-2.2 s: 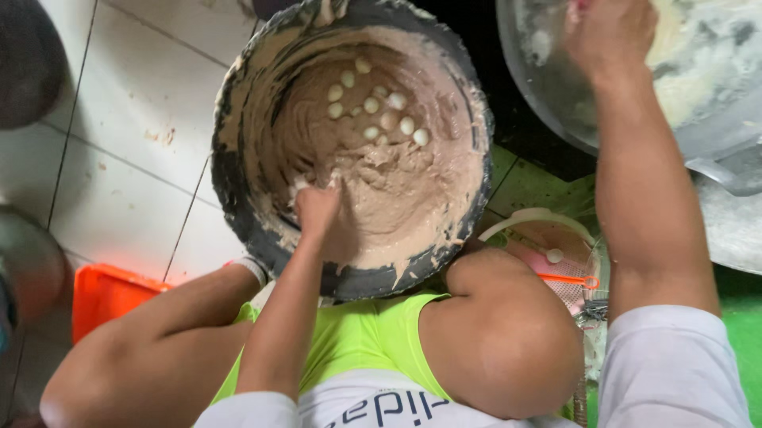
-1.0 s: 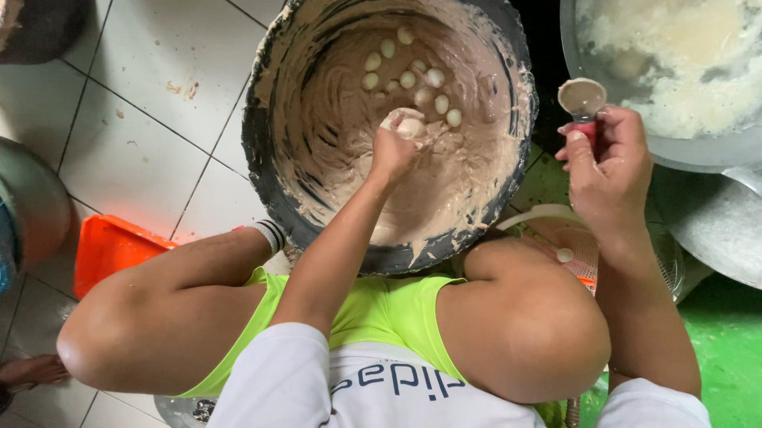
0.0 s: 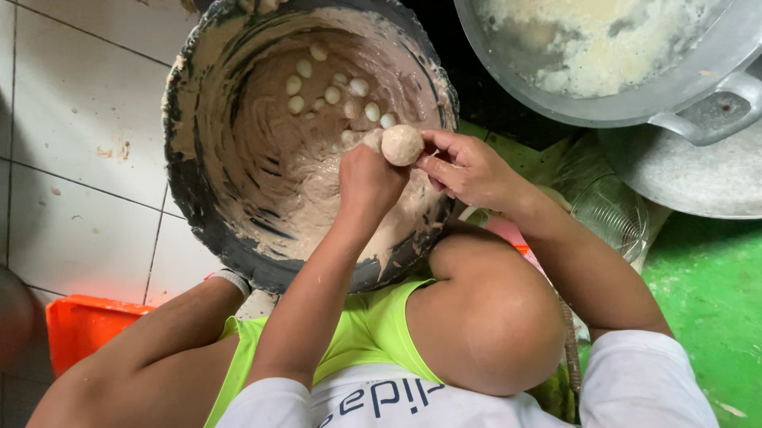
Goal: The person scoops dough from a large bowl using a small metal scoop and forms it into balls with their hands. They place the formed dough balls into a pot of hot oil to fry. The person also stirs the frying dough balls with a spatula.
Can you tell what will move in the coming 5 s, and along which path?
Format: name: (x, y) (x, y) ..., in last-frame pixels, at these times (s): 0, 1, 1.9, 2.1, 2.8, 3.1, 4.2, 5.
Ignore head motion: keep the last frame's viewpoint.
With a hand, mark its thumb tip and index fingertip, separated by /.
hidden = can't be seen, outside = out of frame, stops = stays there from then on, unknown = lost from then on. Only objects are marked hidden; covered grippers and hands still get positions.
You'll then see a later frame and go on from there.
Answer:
small metal scoop with red handle: (426, 155) hidden (463, 135) (450, 150) (432, 181) (462, 154) hidden hidden
beige dough ball: hidden (350, 151) (388, 156) (390, 162) (409, 170) (444, 130) hidden hidden
beige dough ball: hidden hidden hidden hidden hidden hidden (350, 159) (378, 158)
left hand: (408, 158)/(394, 149) (376, 161)/(359, 146) (417, 165)/(386, 129) (426, 166)/(400, 142) (420, 181)/(412, 173) (399, 179)/(372, 179) (376, 159)/(360, 157) (409, 156)/(382, 131)
right hand: (418, 160)/(401, 144) outside (471, 149)/(472, 137) (460, 164)/(453, 144) (430, 183)/(413, 175) (466, 148)/(449, 139) (608, 65)/(622, 38) (445, 163)/(437, 135)

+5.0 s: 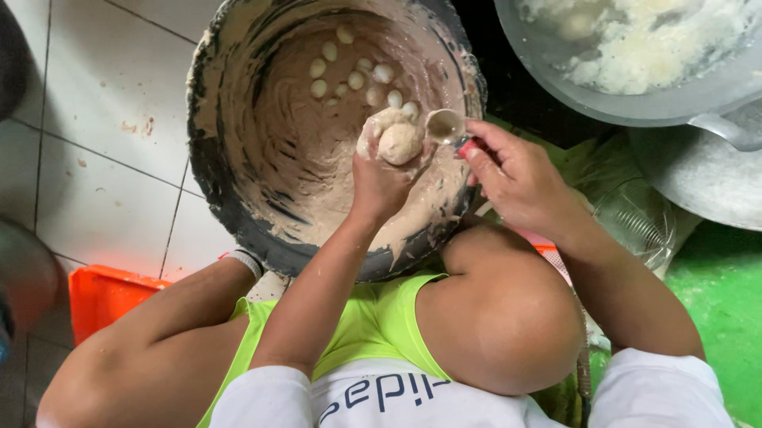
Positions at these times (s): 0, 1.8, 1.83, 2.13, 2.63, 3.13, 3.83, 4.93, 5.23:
small metal scoop with red handle: hidden hidden hidden (613, 91) (515, 114) (450, 149) (609, 62) (597, 64) (501, 123)
beige dough ball: hidden hidden hidden hidden (390, 131) (423, 147) (614, 22) hidden hidden
left hand: (431, 143)/(405, 117) (360, 152)/(343, 156) (370, 158)/(351, 154) (367, 117)/(351, 116) (417, 135)/(401, 112) (447, 153)/(429, 132) (366, 169)/(357, 150) (420, 147)/(406, 128) (436, 150)/(417, 128)
right hand: (469, 153)/(463, 123) (644, 59)/(661, 36) (644, 59)/(661, 36) (603, 114)/(622, 94) (519, 136)/(521, 121) (463, 167)/(452, 120) (615, 57)/(599, 55) (592, 91)/(607, 71) (506, 141)/(505, 130)

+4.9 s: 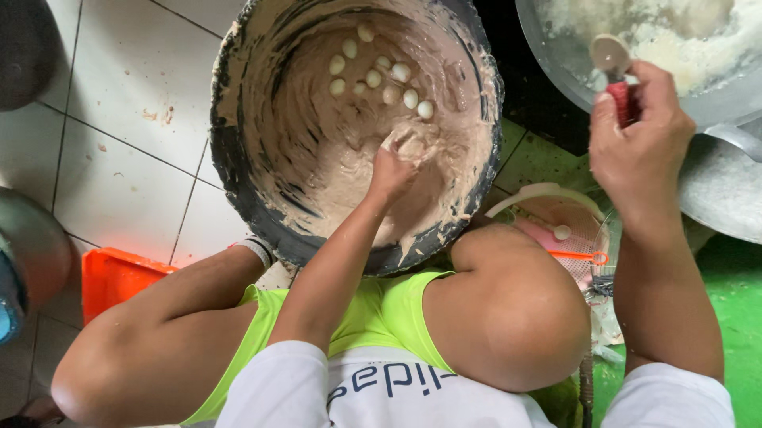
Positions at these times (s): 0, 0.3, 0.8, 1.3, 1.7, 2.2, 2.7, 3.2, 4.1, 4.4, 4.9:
small metal scoop with red handle: (613, 71) (515, 126) (470, 148) (482, 171) (655, 64) (712, 48) (633, 68) (519, 125) (474, 148) (488, 150) (515, 135)
beige dough ball: (410, 147) (420, 144) (438, 152) (462, 146) (647, 38) hidden hidden hidden hidden hidden hidden
left hand: (432, 147)/(419, 129) (449, 150)/(431, 128) (462, 154)/(443, 128) (424, 159)/(394, 170) (387, 161)/(370, 158) (387, 178)/(377, 179) (421, 159)/(417, 159) (454, 146)/(433, 122) (424, 203)/(407, 196) (436, 201)/(413, 196) (459, 156)/(442, 136)
right hand: (607, 98)/(624, 78) (519, 143)/(519, 133) (483, 169)/(476, 120) (484, 167)/(464, 142) (656, 66)/(654, 41) (699, 88)/(712, 60) (622, 94)/(640, 71) (516, 142)/(530, 122) (479, 165)/(467, 132) (493, 167)/(490, 130) (520, 150)/(529, 138)

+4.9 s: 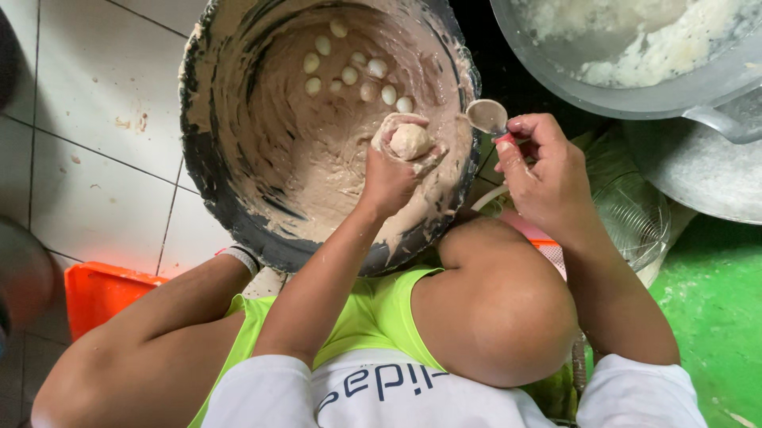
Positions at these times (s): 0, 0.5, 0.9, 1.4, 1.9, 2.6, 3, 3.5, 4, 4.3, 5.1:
small metal scoop with red handle: (495, 126) (466, 137) (456, 162) (542, 108) (619, 55) (558, 90) (524, 111) (461, 134) (446, 163) (452, 163) (467, 149)
beige dough ball: (410, 140) (417, 147) (430, 154) (530, 76) hidden hidden hidden hidden hidden hidden hidden
beige dough ball: hidden hidden hidden hidden hidden hidden (397, 128) (406, 141) (420, 151) (431, 139) hidden
left hand: (441, 149)/(424, 130) (447, 147)/(425, 125) (443, 159)/(439, 147) (333, 138)/(319, 163) (392, 157)/(377, 153) (396, 147)/(400, 148) (431, 141)/(415, 113) (435, 143)/(416, 119) (439, 170)/(429, 149) (411, 165)/(382, 173) (415, 195)/(396, 187)
right hand: (501, 141)/(509, 128) (478, 155)/(479, 123) (456, 172)/(446, 150) (547, 99)/(536, 85) (626, 82)/(637, 57) (555, 111)/(574, 83) (520, 130)/(540, 113) (475, 155)/(467, 118) (444, 170)/(425, 146) (450, 159)/(429, 145) (470, 165)/(461, 132)

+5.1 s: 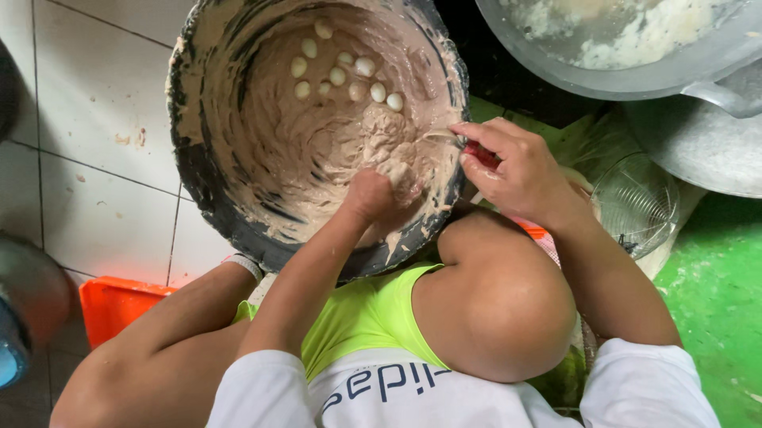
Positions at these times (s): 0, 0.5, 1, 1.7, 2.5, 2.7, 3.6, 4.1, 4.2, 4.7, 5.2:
small metal scoop with red handle: (461, 143) (478, 118) (467, 115) (442, 136) (569, 40) (555, 26) (542, 75) (456, 128) (451, 130) (452, 162) outside
beige dough ball: hidden hidden (392, 126) (414, 138) (544, 24) (539, 9) hidden hidden hidden hidden hidden
beige dough ball: hidden hidden hidden hidden hidden hidden (363, 147) (406, 134) (411, 135) (428, 141) outside
left hand: (415, 191)/(397, 184) (405, 153)/(400, 111) (416, 118)/(406, 101) (440, 138)/(426, 117) (372, 175)/(340, 188) (365, 179)/(343, 179) (373, 146)/(369, 137) (433, 133)/(414, 107) (438, 134)/(420, 107) (424, 156)/(409, 157) (308, 149)/(288, 159)
right hand: (465, 158)/(454, 125) (480, 132)/(491, 115) (471, 128)/(480, 112) (450, 150)/(445, 118) (554, 47)/(550, 26) (560, 41)/(563, 18) (546, 96)/(558, 74) (469, 144)/(458, 123) (462, 146)/(451, 114) (450, 152)/(430, 149) outside

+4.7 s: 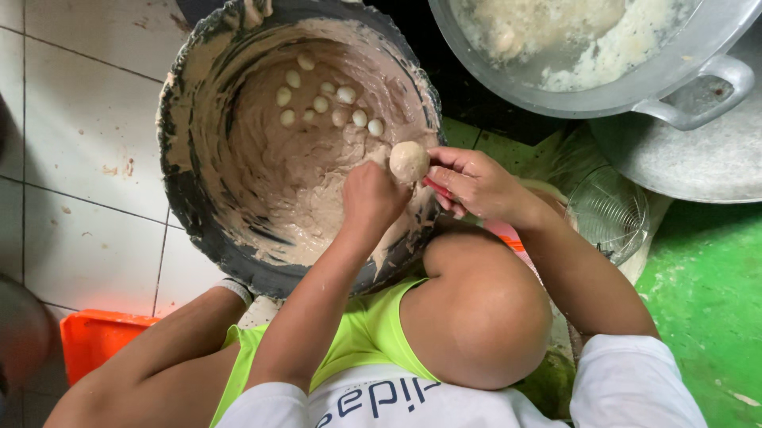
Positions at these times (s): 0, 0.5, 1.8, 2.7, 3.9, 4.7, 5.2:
small metal scoop with red handle: (431, 181) (588, 17) (470, 104) (457, 106) (601, 28) (429, 142) (424, 177)
beige dough ball: (408, 162) outside hidden hidden hidden hidden hidden
beige dough ball: hidden hidden (384, 140) (435, 77) hidden hidden hidden
left hand: (406, 177)/(392, 178) (295, 173)/(275, 184) (410, 143)/(401, 128) (332, 139)/(304, 160) (402, 125)/(393, 122) (421, 150)/(393, 127) (407, 173)/(392, 163)
right hand: (429, 171)/(410, 169) (583, 17)/outside (476, 122)/(475, 111) (458, 98)/(439, 97) (604, 62)/(612, 40) (446, 161)/(433, 111) (426, 178)/(402, 159)

